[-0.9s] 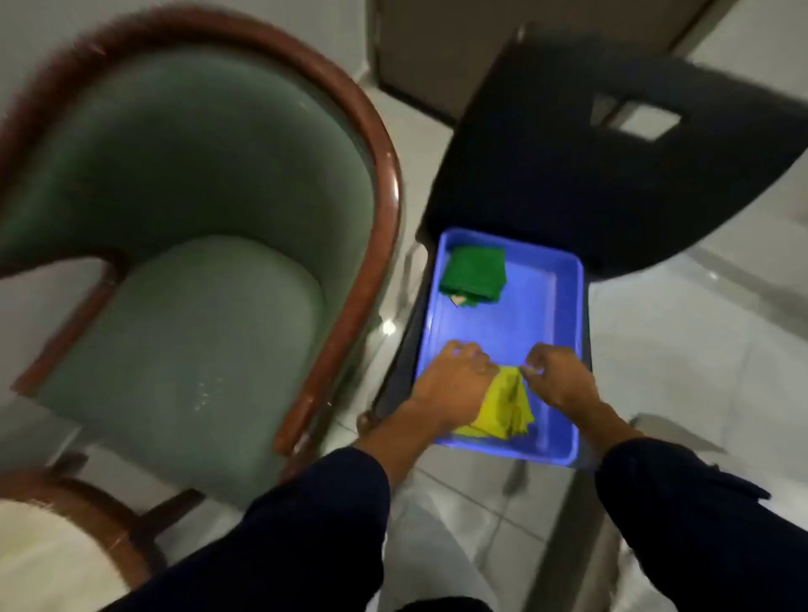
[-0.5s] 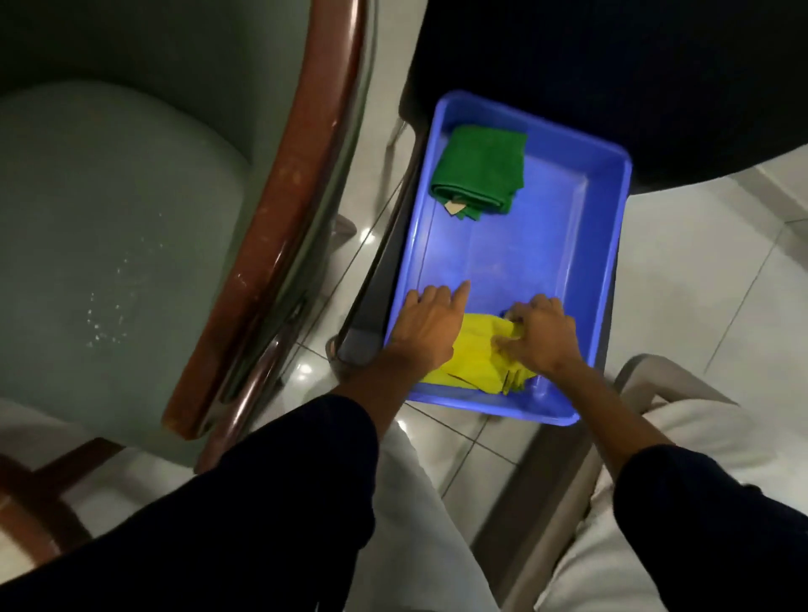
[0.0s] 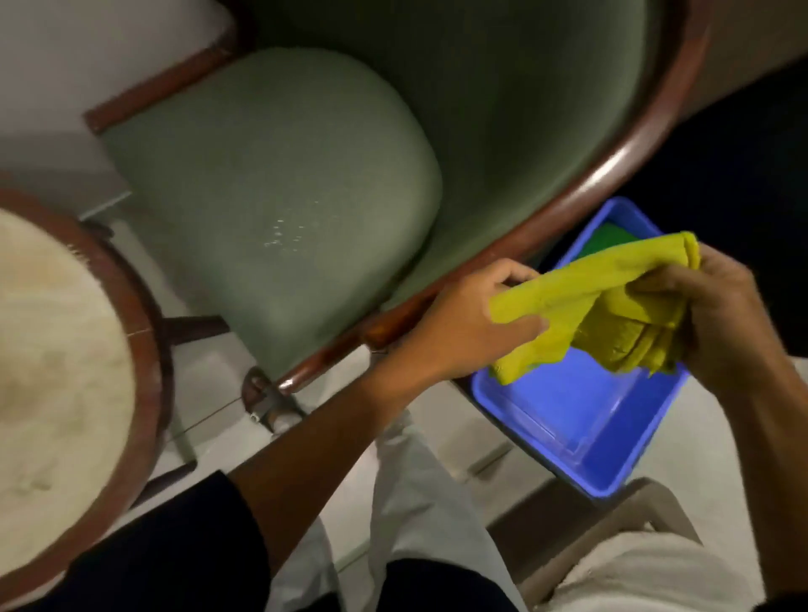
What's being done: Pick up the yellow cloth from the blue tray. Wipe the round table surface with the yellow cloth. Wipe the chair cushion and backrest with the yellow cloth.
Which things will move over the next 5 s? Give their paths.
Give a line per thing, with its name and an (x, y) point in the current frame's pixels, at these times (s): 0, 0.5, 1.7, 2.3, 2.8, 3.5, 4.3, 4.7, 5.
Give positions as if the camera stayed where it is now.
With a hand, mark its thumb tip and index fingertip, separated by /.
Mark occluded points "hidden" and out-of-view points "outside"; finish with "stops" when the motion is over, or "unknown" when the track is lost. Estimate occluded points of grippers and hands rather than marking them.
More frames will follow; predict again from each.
yellow cloth: (603, 303) (177, 345) (75, 290) (97, 257) (250, 206) (403, 147) (226, 132) (266, 281) (394, 216)
left hand: (543, 322)/(541, 285) (131, 345)/(114, 336) outside (11, 301)/outside (147, 212)/(133, 176) (192, 220)/(184, 178) (155, 193)/(131, 159) (189, 232)/(171, 201) (199, 236)/(182, 208)
right hand: (634, 282)/(633, 264) (187, 311)/(208, 284) (43, 330)/(35, 283) (60, 289)/(58, 246) (260, 196)/(273, 188) (383, 139)/(404, 119) (194, 138)/(207, 110) (252, 312)/(238, 281) (368, 204)/(395, 189)

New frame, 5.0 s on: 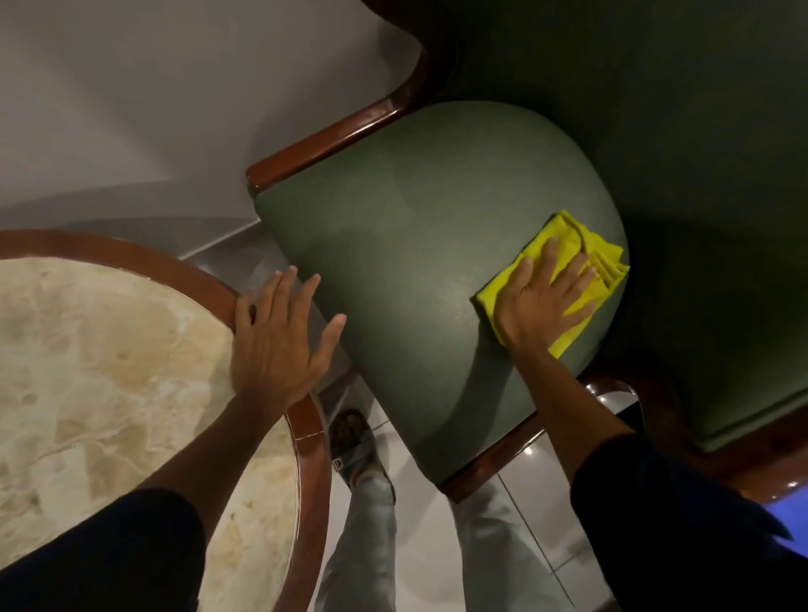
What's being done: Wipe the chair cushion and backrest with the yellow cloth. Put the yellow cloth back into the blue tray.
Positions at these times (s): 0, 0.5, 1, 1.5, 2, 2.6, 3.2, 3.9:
yellow cloth: (558, 280) (447, 329) (569, 284) outside outside outside outside outside
left hand: (336, 315)/(305, 277) (428, 351)/(405, 318) (553, 313)/(505, 294) outside outside outside unknown
right hand: (528, 267)/(555, 247) (481, 304)/(518, 246) (603, 244)/(631, 256) outside outside outside outside outside

